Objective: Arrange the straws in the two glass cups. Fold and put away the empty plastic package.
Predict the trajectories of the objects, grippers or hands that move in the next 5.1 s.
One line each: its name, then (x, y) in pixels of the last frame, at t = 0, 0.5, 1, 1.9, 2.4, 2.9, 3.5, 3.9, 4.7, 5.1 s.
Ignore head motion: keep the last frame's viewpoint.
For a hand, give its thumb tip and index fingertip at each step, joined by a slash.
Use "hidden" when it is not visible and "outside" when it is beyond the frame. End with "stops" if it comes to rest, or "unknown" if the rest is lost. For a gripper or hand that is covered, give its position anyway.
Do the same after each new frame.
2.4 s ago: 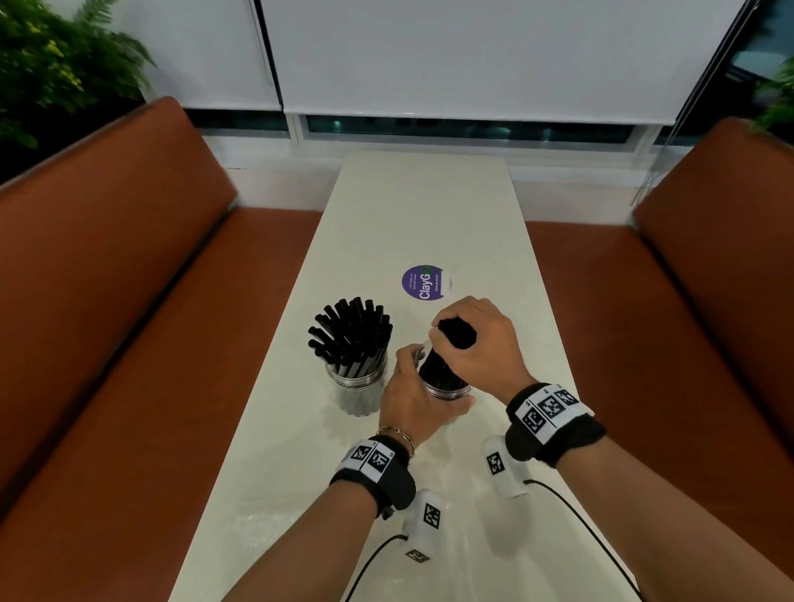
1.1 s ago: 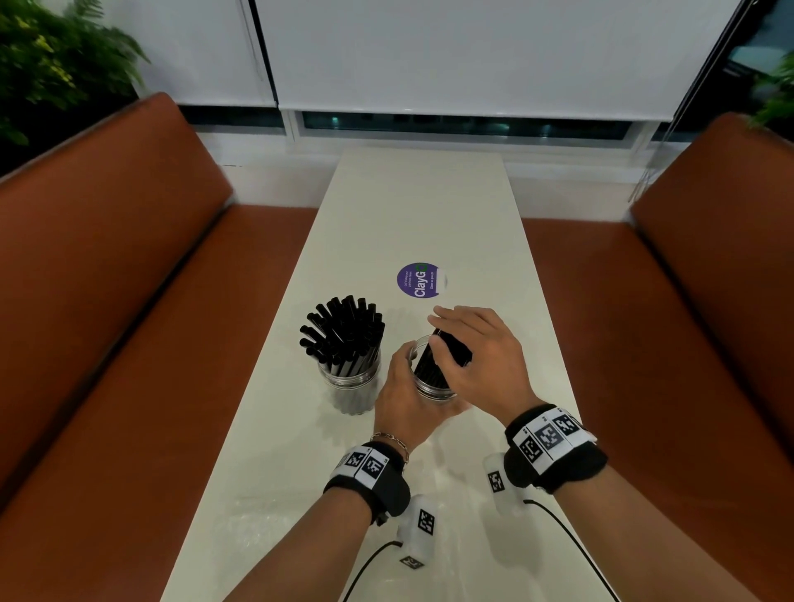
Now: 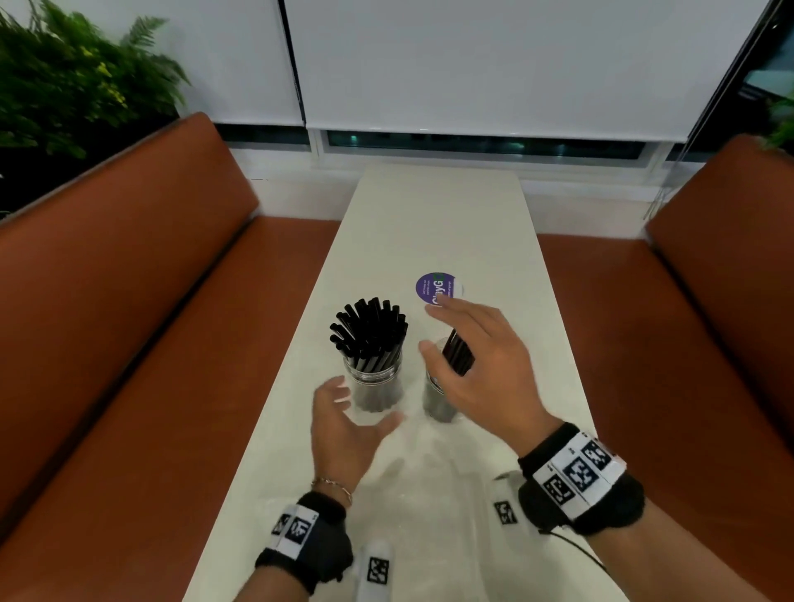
bundle of thick black straws: (371, 340) (371, 340) (357, 330) hidden hidden (362, 330) (379, 344) stops
clear plastic package: (409, 540) (409, 540) (409, 540) (409, 540) (409, 540) (409, 540) (409, 540) (409, 540) (377, 548) (392, 545)
left hand: (403, 417)/(348, 379) (397, 394)/(369, 347) (389, 392)/(368, 347) unknown
right hand: (426, 343)/(434, 307) (341, 362)/(389, 274) (339, 320)/(354, 316) (357, 324)/(367, 321) (358, 320)/(367, 316) (351, 310)/(362, 299) (406, 409)/(412, 389) (439, 558)/(466, 510) (489, 540)/(493, 538) (508, 544)/(498, 539)

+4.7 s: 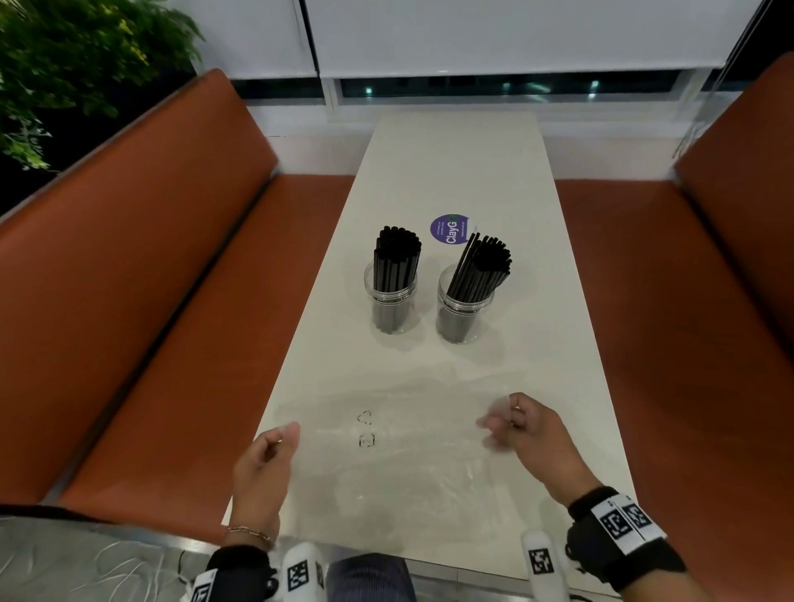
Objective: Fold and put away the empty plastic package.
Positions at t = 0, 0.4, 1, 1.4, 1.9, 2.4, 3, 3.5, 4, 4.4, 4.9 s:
clear plastic package: (397, 441) (410, 437) (389, 446) (381, 445) (377, 453) (388, 453) (406, 473) (440, 472) (430, 476) (442, 494) (449, 507)
left hand: (297, 428)/(301, 431) (288, 400)/(325, 414) (274, 412)/(300, 422) (310, 423)/(274, 412) (307, 461)/(269, 436) (308, 463)/(300, 458) (276, 513)/(312, 508) (416, 491)/(403, 451) (443, 490)/(437, 461) (418, 490)/(432, 475) (444, 506)/(446, 494)
right hand: (491, 425)/(495, 423) (508, 429)/(499, 425) (478, 386)/(473, 405) (453, 403)/(457, 396) (438, 452)/(452, 392) (477, 455)/(473, 434) (517, 436)/(485, 449) (474, 467)/(466, 433) (440, 495)/(443, 462) (472, 488)/(458, 467) (510, 478)/(473, 472)

